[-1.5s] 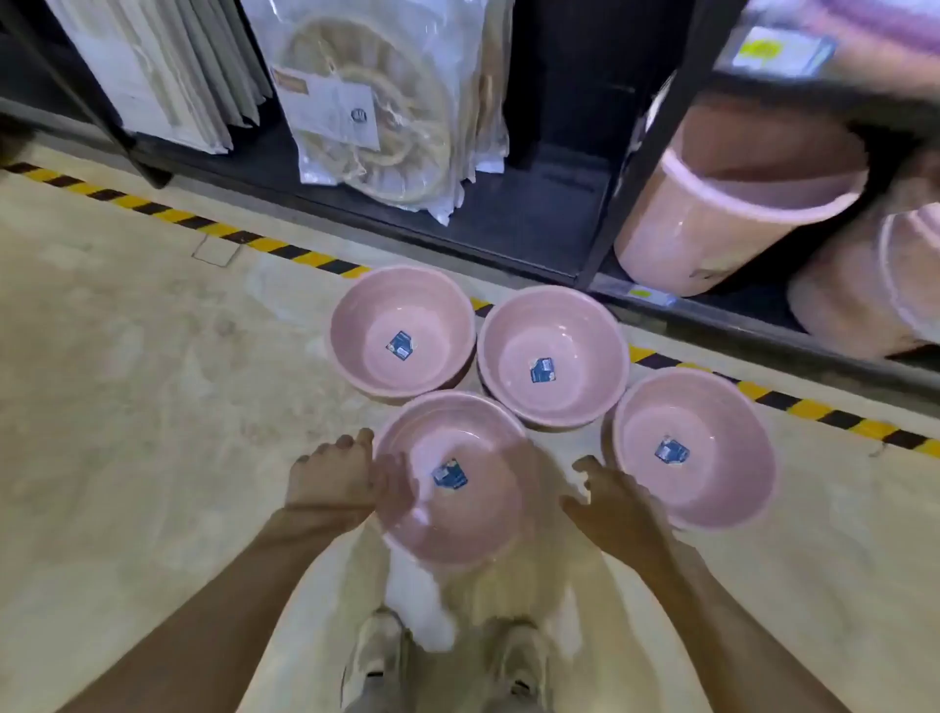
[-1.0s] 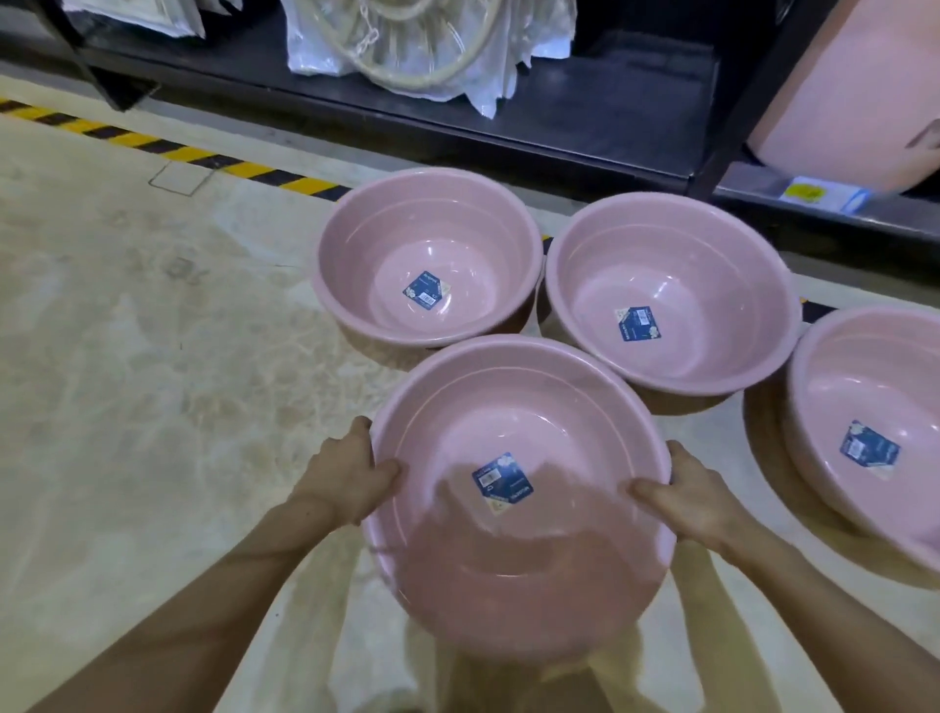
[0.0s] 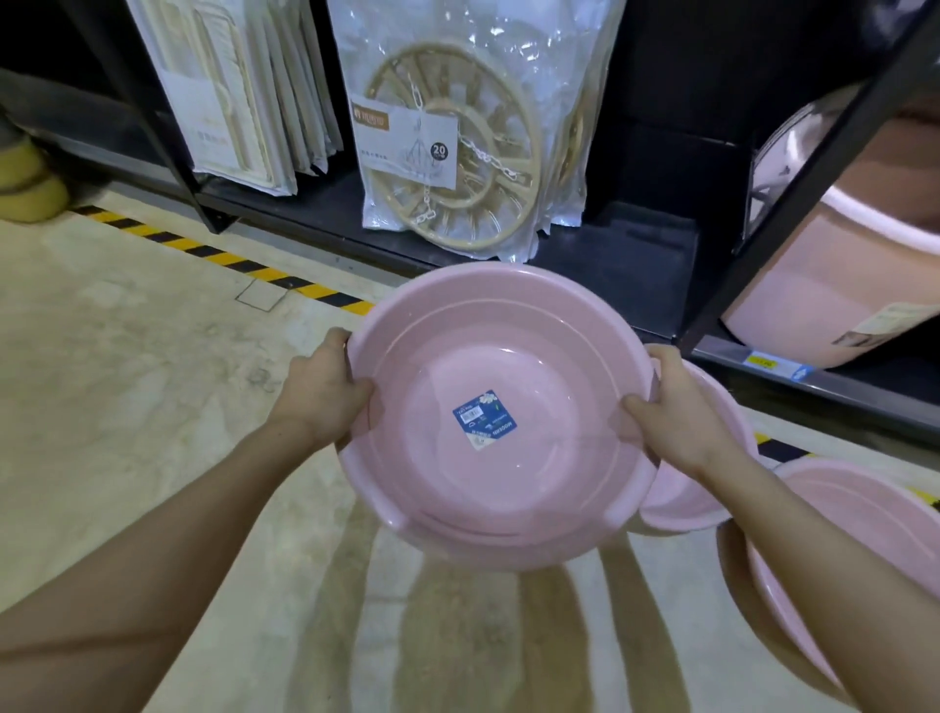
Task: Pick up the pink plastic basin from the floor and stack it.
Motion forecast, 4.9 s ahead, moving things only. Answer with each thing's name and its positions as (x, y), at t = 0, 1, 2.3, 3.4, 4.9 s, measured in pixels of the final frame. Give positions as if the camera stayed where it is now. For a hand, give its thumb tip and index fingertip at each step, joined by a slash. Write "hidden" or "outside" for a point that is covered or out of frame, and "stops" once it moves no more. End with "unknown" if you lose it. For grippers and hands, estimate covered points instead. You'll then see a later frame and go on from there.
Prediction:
pink plastic basin: (499, 415) (461, 292) (456, 394) (664, 419) (648, 425)
left hand: (363, 378)/(359, 342) (361, 253)/(352, 241) (379, 362)/(378, 358) (579, 346)/(588, 336) (581, 362)/(597, 347)
right hand: (631, 400)/(632, 354) (570, 280)/(575, 248) (537, 380)/(536, 365) (779, 450)/(803, 425) (752, 471)/(763, 439)

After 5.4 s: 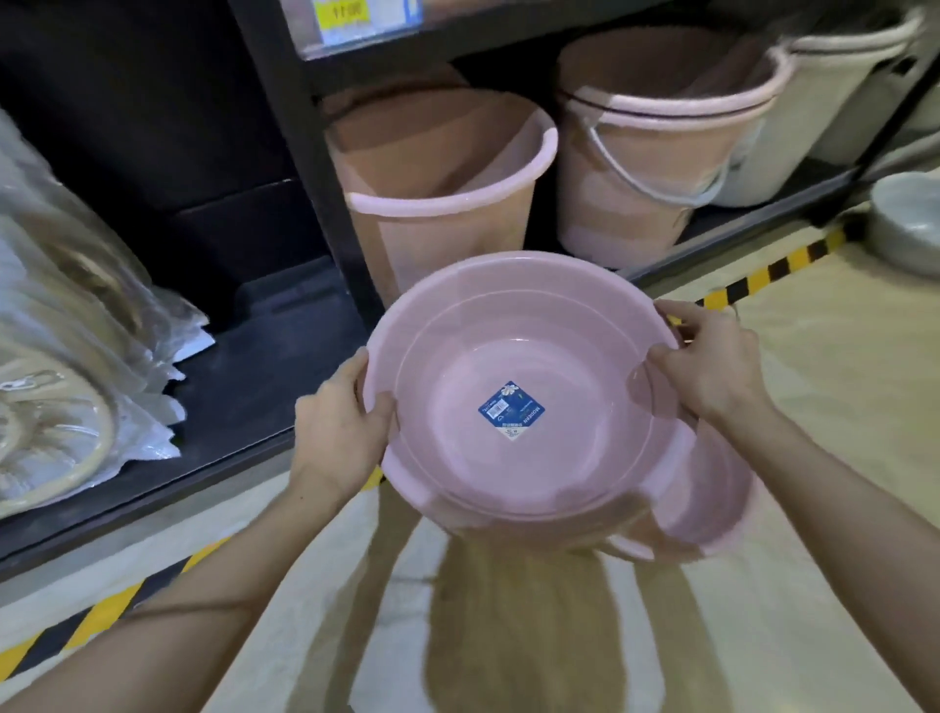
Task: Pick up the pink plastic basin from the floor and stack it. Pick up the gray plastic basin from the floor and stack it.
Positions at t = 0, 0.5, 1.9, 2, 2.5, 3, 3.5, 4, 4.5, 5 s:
pink plastic basin: (526, 397) outside outside outside (811, 298) (686, 424) (683, 436) (887, 270) (887, 270) hidden
left hand: (382, 391)/(394, 357) (672, 161)/(665, 111) outside outside (650, 375)/(609, 354) (572, 475)/(552, 459) (575, 474)/(553, 462) (799, 179)/(743, 152) unknown
right hand: (660, 348)/(654, 298) outside outside outside (867, 258)/(813, 235) (728, 375)/(703, 350) (717, 386)/(700, 361) (912, 150)/(874, 131) unknown

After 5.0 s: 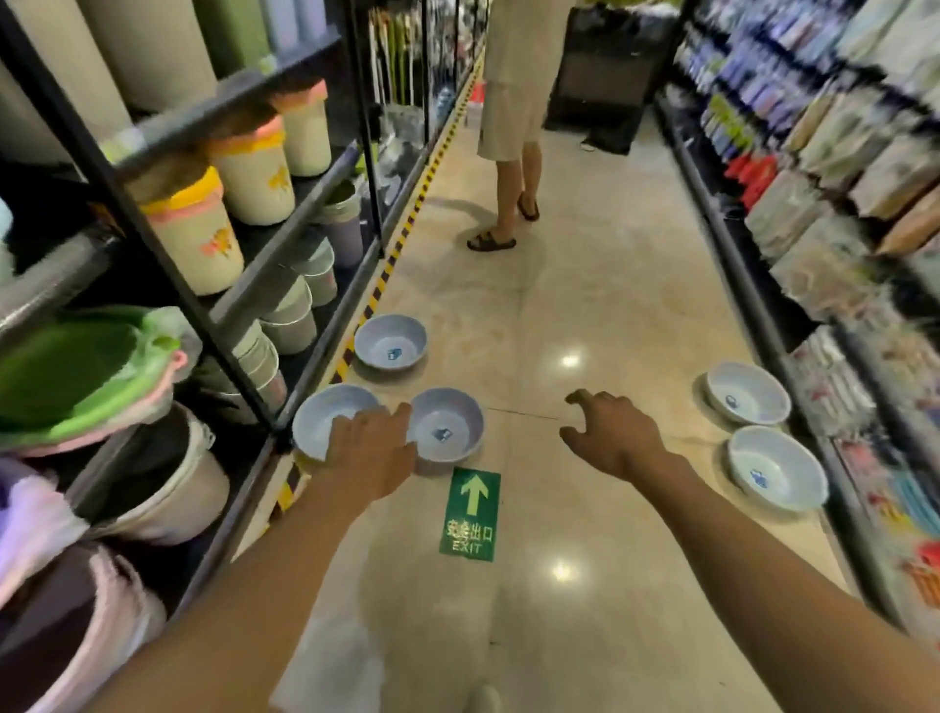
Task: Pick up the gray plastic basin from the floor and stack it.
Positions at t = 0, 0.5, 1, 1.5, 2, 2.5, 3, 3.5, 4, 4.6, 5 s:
gray plastic basin: (775, 469) (775, 469) (775, 469) (775, 469) (775, 469) (774, 469) (772, 472) (796, 411) (757, 385) (745, 397) (744, 398)
left hand: (412, 437)/(406, 403) (584, 336)/(580, 314) (802, 348)/(808, 338) (873, 327)/(872, 318) (834, 363)/(834, 356) (750, 433)/(753, 423) (749, 432)/(758, 420) (767, 376)/(768, 367) (730, 354)/(728, 346) (715, 368)/(712, 364) (715, 373)/(714, 363)
right hand: (559, 425)/(568, 393) (682, 365)/(692, 349) (918, 424)/outside outside (919, 417)/(932, 422) (820, 489)/(834, 491) (818, 490)/(832, 485) (847, 427)/(858, 427) (802, 393)/(808, 395) (786, 405)/(792, 405) (780, 410)/(790, 408)

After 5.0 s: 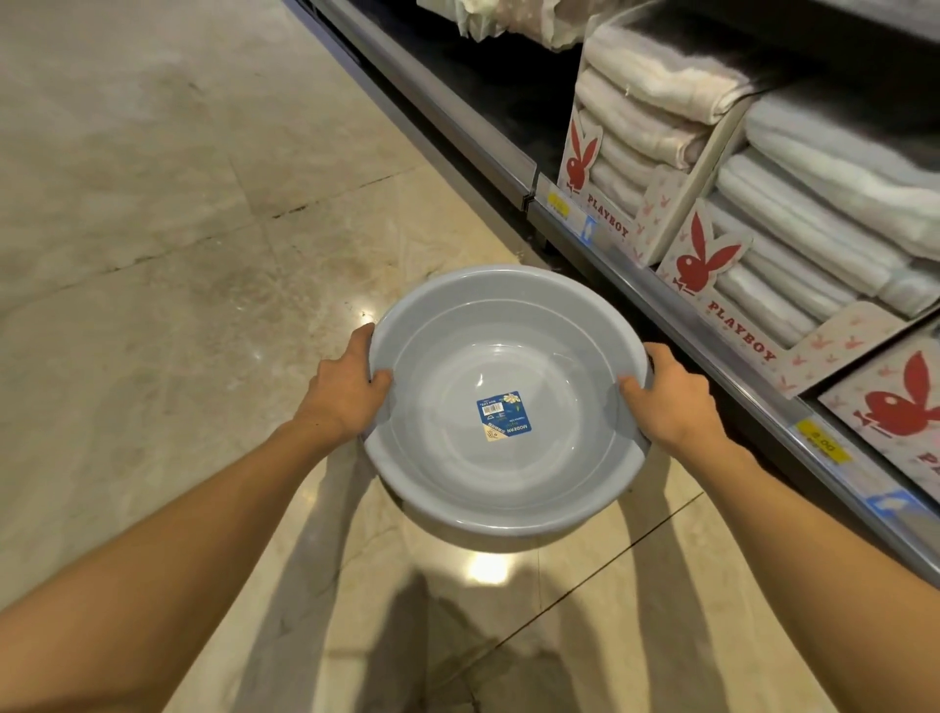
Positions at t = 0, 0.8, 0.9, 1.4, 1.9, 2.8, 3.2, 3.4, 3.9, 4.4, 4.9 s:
gray plastic basin: (505, 398) (476, 313) (425, 207) hidden hidden hidden hidden hidden hidden hidden hidden
gray plastic basin: (505, 412) (479, 334) (433, 244) hidden hidden hidden hidden hidden hidden hidden hidden
left hand: (387, 364)/(374, 328) (304, 341)/(295, 327) (170, 259)/(160, 249) unknown
right hand: (619, 374)/(638, 344) (638, 318)/(654, 298) (655, 208)/(670, 185) unknown

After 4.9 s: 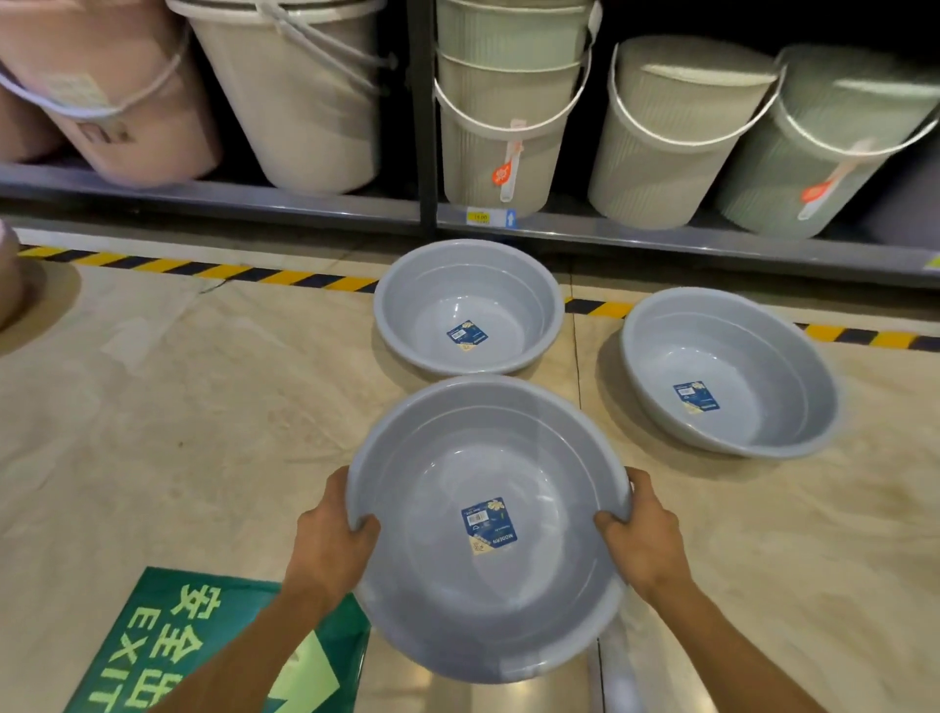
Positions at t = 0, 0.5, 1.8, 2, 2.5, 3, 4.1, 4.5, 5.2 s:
gray plastic basin: (488, 526) (779, 178) outside outside (764, 315) (727, 366) (709, 276) (518, 228) (473, 303)
gray plastic basin: (730, 372) (730, 372) hidden hidden hidden hidden (697, 300) (512, 251) hidden
left hand: (369, 514)/(355, 467) (439, 94)/(410, 36) outside outside (662, 296)/(642, 274) (630, 346)/(613, 326) (608, 260)/(597, 239) (422, 228)/(394, 204) (391, 319)/(369, 303)
right hand: (602, 516)/(612, 476) outside outside outside (878, 329)/(883, 308) (821, 379)/(833, 358) (804, 274)/(815, 251) (607, 207)/(608, 198) (544, 281)/(546, 266)

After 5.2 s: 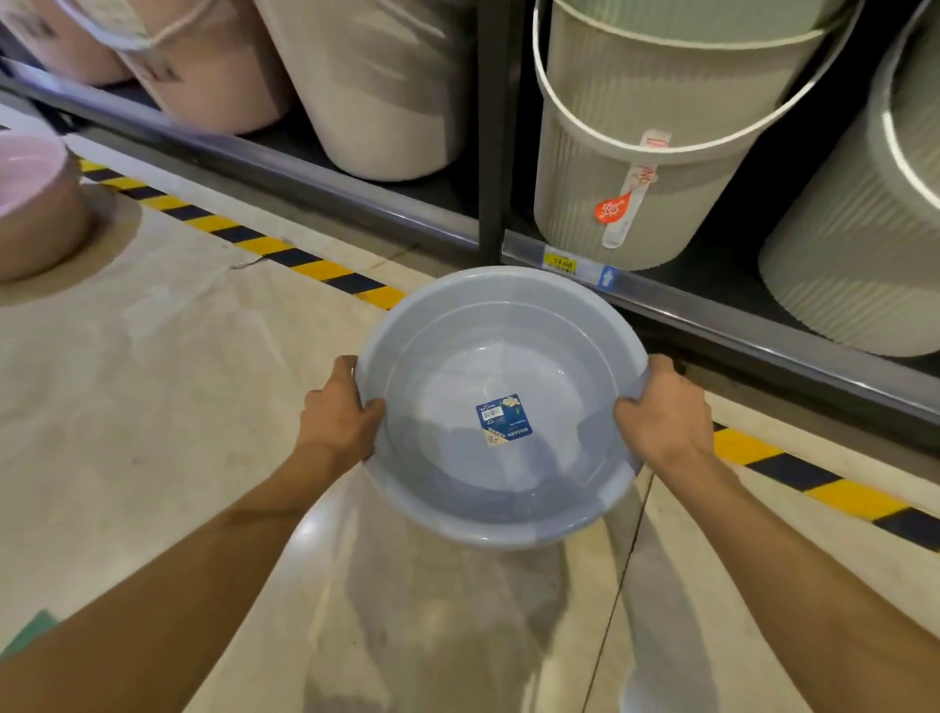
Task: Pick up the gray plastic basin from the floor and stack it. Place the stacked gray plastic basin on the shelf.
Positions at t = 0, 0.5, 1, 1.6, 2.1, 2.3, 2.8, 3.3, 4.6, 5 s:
gray plastic basin: (501, 404) (503, 407) (459, 377) hidden hidden hidden hidden hidden outside outside
gray plastic basin: (489, 408) (506, 422) (471, 405) hidden hidden hidden hidden hidden hidden hidden
left hand: (378, 398)/(361, 363) (378, 400)/(365, 367) (281, 385)/(258, 357) unknown
right hand: (622, 402)/(637, 375) (613, 405)/(631, 372) (619, 342)/(635, 294) unknown

